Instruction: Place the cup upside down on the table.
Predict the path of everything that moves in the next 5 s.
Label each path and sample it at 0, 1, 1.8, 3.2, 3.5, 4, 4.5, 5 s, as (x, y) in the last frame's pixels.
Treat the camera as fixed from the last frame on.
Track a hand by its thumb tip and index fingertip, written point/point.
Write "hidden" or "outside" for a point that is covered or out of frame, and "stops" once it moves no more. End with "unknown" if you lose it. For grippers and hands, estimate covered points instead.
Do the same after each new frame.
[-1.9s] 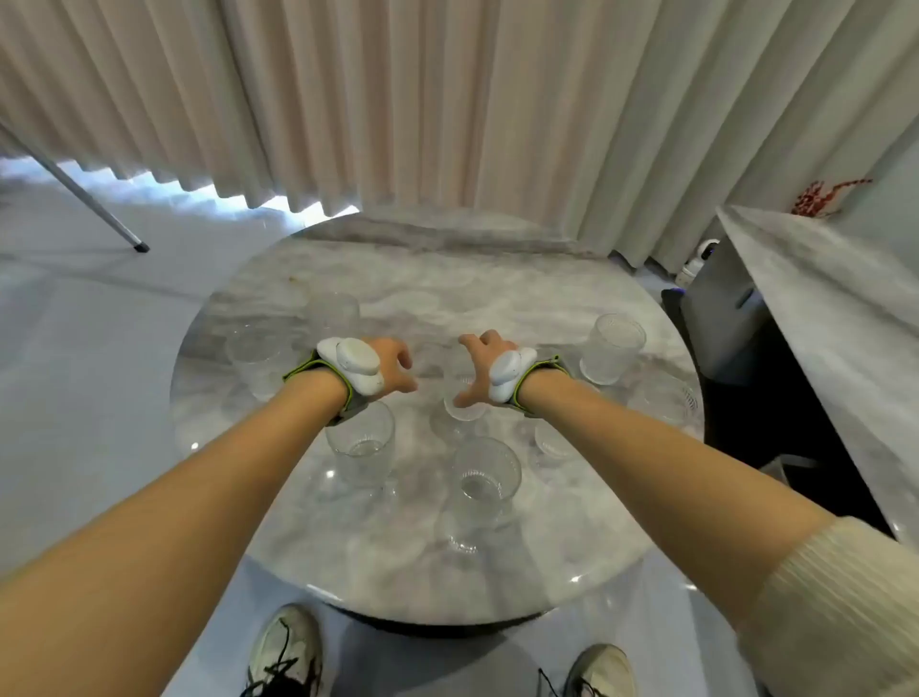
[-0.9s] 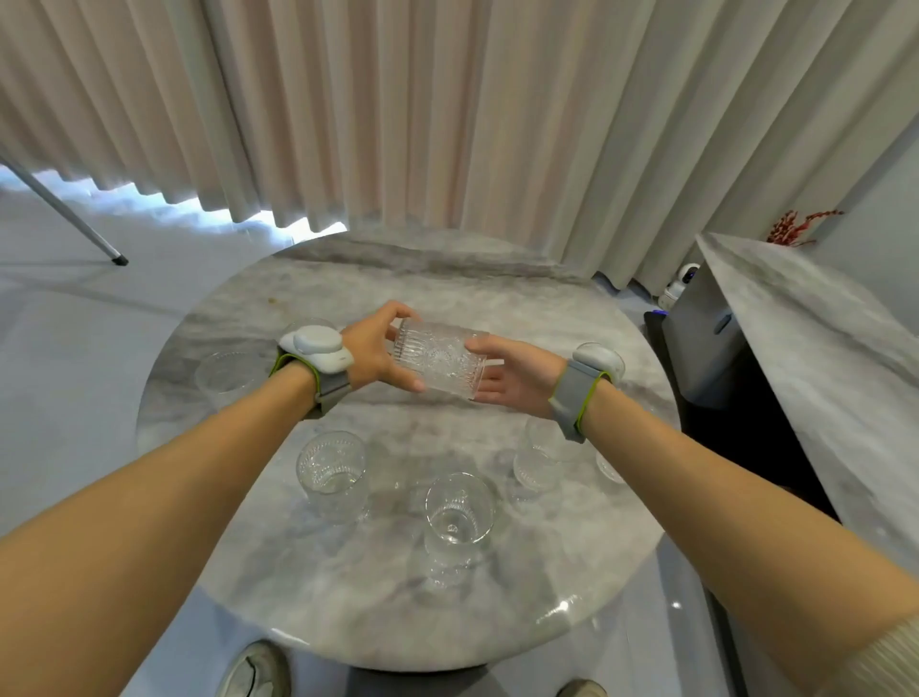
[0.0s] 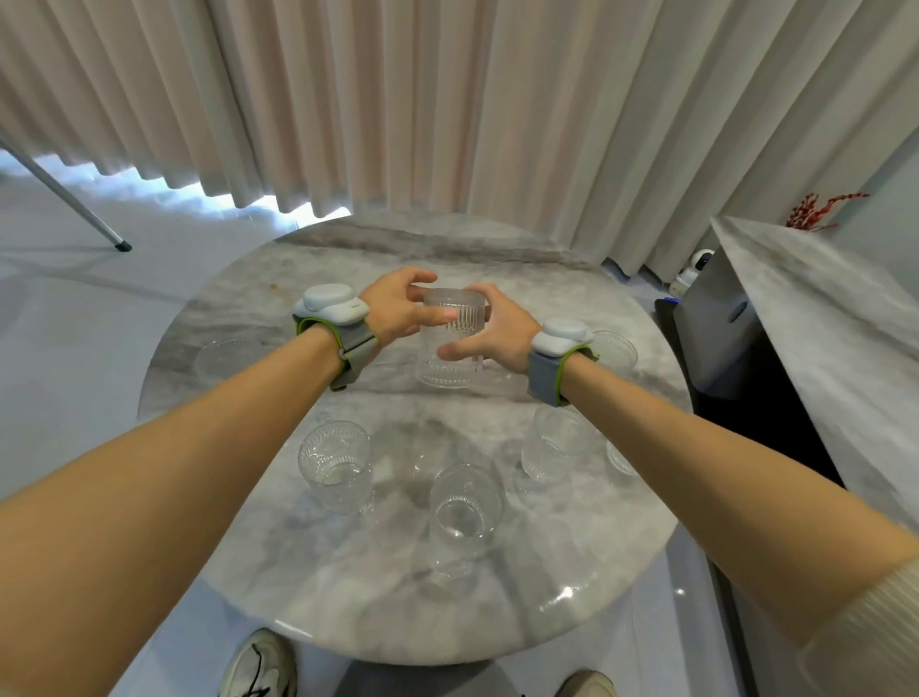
clear ribbed glass cup: (452, 338) (445, 307) stops
clear ribbed glass cup: (465, 510) (465, 510) (465, 510) (479, 348) (452, 325) (451, 349) (517, 310) (483, 291)
clear ribbed glass cup: (337, 463) (337, 463) (337, 463) (337, 463) (337, 463) (337, 463) (373, 409) (383, 373)
left hand: (454, 318)/(436, 281) (407, 385)/(401, 372) (407, 387)/(399, 375) (437, 398)/(401, 339) (447, 304)/(451, 322) (475, 348)/(446, 323) (405, 430)/(399, 368) (410, 389)/(393, 373)
right hand: (432, 352)/(461, 290) (435, 329)/(461, 287) (447, 332)/(482, 280) (483, 327)/(505, 337) (473, 318)/(470, 327) (439, 319)/(461, 310) (505, 308)/(532, 275) (478, 288)/(494, 249)

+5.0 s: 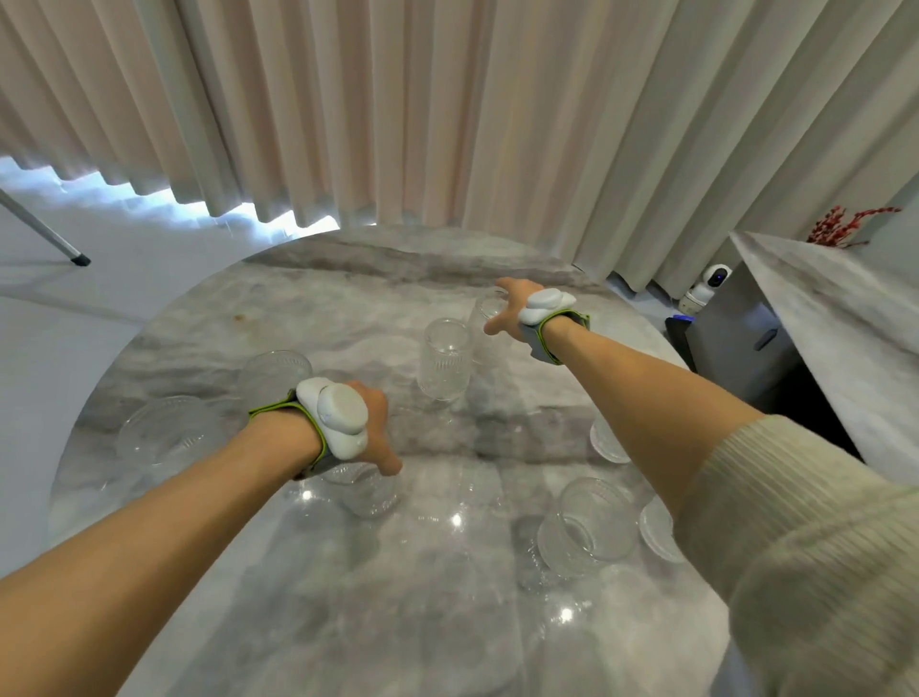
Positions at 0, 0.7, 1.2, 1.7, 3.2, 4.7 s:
clear ribbed glass cup: (362, 469) (385, 447) (457, 416) (558, 380) (511, 361) (512, 360)
clear ribbed glass cup: (613, 435) (613, 435) (613, 435) (613, 435) (613, 435) (650, 431)
left hand: (400, 466)/(379, 439) (413, 441)/(392, 420) (449, 380)/(430, 376) (480, 316)/(478, 313) (492, 319)/(494, 280) (479, 328)/(470, 295)
right hand: (482, 327)/(500, 278) (477, 336)/(492, 283) (486, 362)/(488, 390) (537, 348)/(555, 329) (497, 371)/(512, 317) (614, 407)/(624, 382)

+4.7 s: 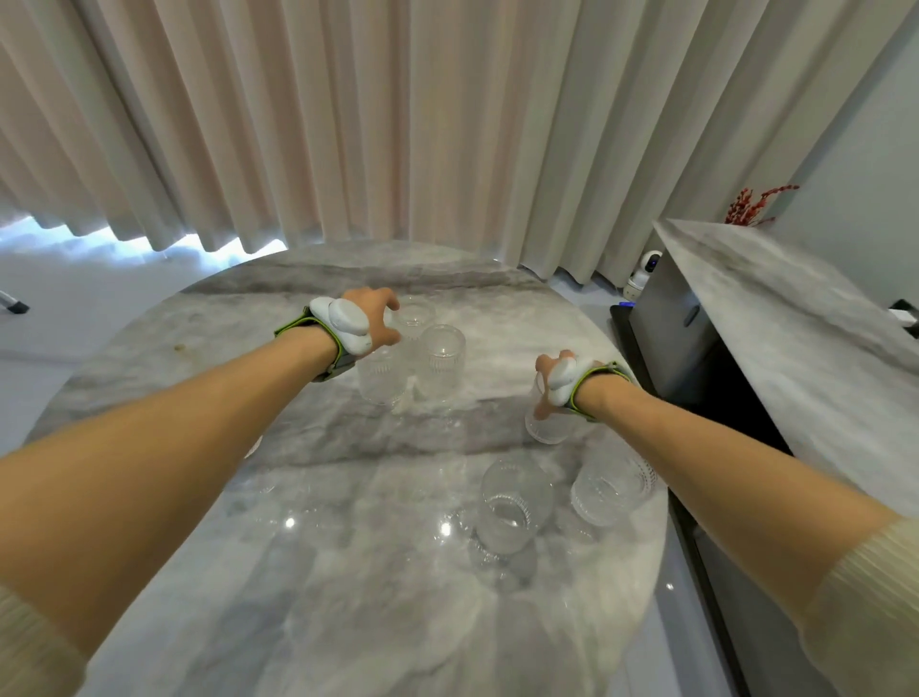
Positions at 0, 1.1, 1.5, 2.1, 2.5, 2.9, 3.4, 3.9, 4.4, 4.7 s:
clear ribbed glass cup: (556, 407) (341, 249) (359, 303) (370, 315) (370, 315) (362, 319) stops
clear ribbed glass cup: (513, 506) (513, 506) (513, 506) (513, 506) (513, 506) (513, 506) (503, 497) (424, 435) (414, 392) (416, 397)
left hand: (399, 331)/(391, 301) (357, 237)/(325, 194) (372, 313)/(368, 268) (376, 329)/(379, 287) (376, 334)/(376, 291) (334, 329)/(337, 271) (364, 411)/(359, 382) (412, 413)/(396, 412) (431, 402)/(399, 345) (432, 404)/(404, 354)
right hand: (535, 390)/(547, 368) (452, 302)/(449, 276) (419, 320)/(413, 300) (420, 316)/(413, 296) (419, 317)/(413, 296) (430, 319)/(433, 303) (478, 518)/(493, 464) (447, 412)/(434, 414) (460, 435)/(475, 425) (457, 434)/(468, 424)

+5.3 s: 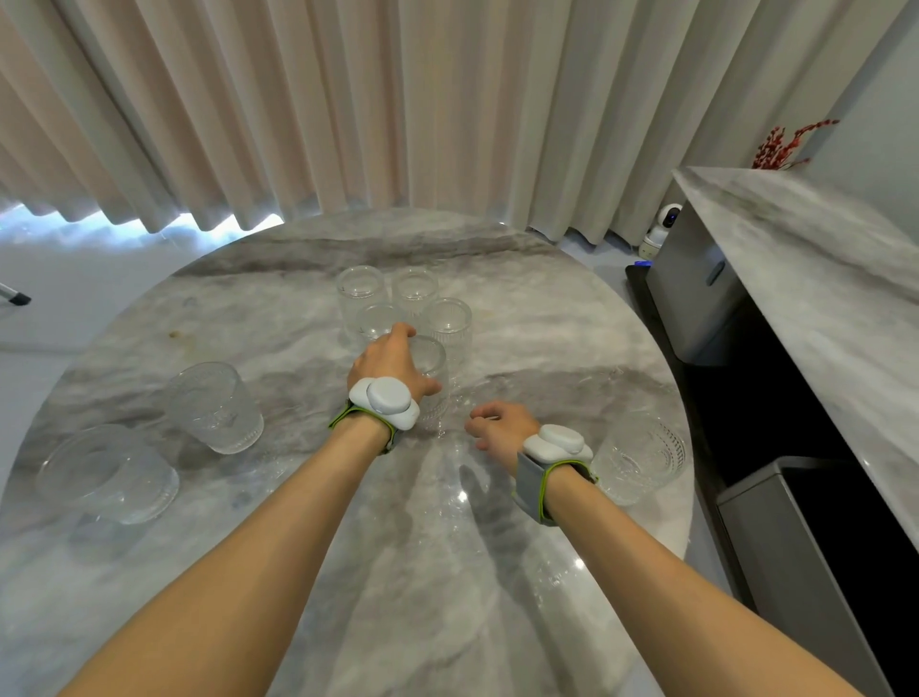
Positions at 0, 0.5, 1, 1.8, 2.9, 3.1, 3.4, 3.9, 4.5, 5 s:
clear ribbed glass cup: (639, 458) (639, 458) (638, 462) (456, 443) (359, 390) (359, 391) (361, 393) (364, 394) (366, 393) (356, 391)
left hand: (441, 384)/(410, 331) (435, 390)/(405, 335) (404, 424)/(374, 378) (440, 432)/(420, 410) (376, 397)/(340, 339) (376, 399)/(342, 344) (377, 402)/(345, 346) (383, 403)/(349, 345) (384, 403)/(349, 344) (261, 370)/(248, 320)
right hand: (464, 425)/(465, 420) (461, 440)/(460, 435) (580, 455)/(624, 396) (470, 401)/(470, 415) (394, 376)/(436, 331) (397, 376)/(438, 332) (406, 378)/(437, 331) (412, 380)/(439, 332) (415, 382)/(440, 331) (345, 361)/(344, 319)

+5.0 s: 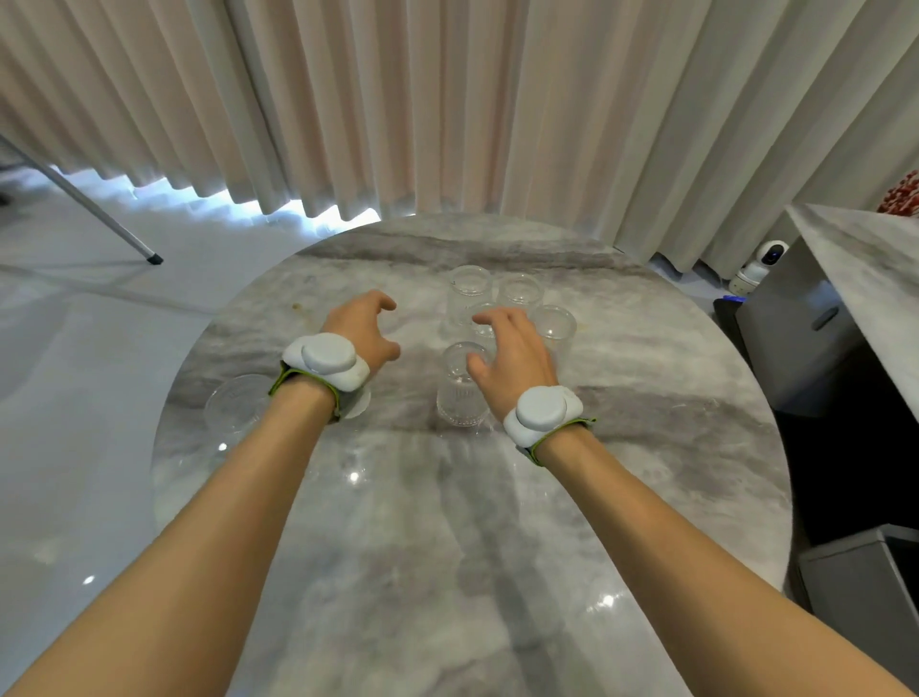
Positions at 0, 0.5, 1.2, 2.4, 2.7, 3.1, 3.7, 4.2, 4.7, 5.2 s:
clear ribbed glass cup: (349, 398) (330, 375) (333, 309) (434, 309) (435, 310) (435, 312) (429, 303) stops
clear ribbed glass cup: (238, 410) (238, 410) (238, 410) (238, 410) (238, 410) (238, 410) (238, 410) (247, 422) (383, 360) (394, 385)
left hand: (396, 347)/(388, 302) (297, 391)/(292, 337) (334, 303)/(308, 280) (447, 323)/(431, 273) (447, 323)/(432, 276) (448, 325)/(432, 278) (348, 359)/(331, 314) (285, 420)/(267, 371) (375, 374)/(353, 338) (410, 410)/(415, 325)
right hand: (474, 351)/(477, 312) (316, 400)/(335, 321) (355, 280)/(348, 299) (461, 293)/(474, 261) (465, 294)/(474, 262) (467, 289)/(474, 255) (446, 280)/(449, 251) (402, 372)/(395, 352) (421, 352)/(406, 374) (395, 359)/(432, 349)

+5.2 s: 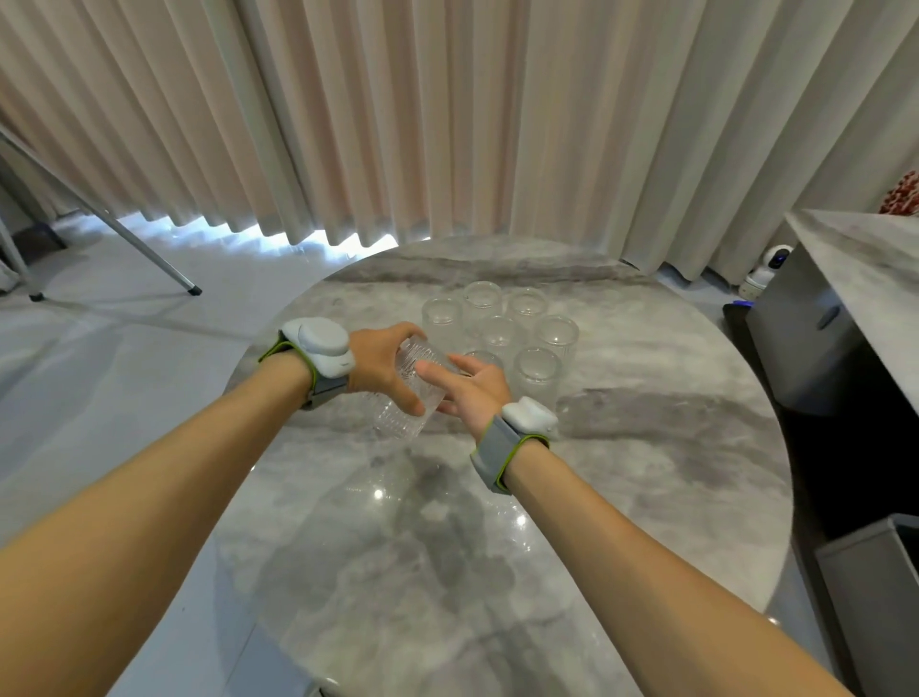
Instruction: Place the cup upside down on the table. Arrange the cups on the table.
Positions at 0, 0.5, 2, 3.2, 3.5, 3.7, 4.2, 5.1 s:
clear ribbed glass cup: (481, 366) (481, 366) (481, 366) (481, 366) (481, 366) (481, 366) (481, 366) (486, 385)
clear ribbed glass cup: (412, 388) (398, 365) (439, 361) (430, 352) (428, 350) (428, 350) (428, 350) hidden
left hand: (427, 408)/(429, 336) (421, 383)/(381, 342) (448, 382)/(418, 348) (498, 331)/(479, 309) (507, 340)/(484, 314) (508, 340)/(485, 315) (506, 338)/(479, 311) (492, 399)/(476, 351)
right hand: (412, 364)/(444, 356) (524, 336)/(520, 327) (533, 345)/(543, 326) (526, 320)/(527, 284) (516, 316)/(526, 280) (517, 315)/(529, 282) (523, 310)/(533, 281) (533, 390)/(535, 340)

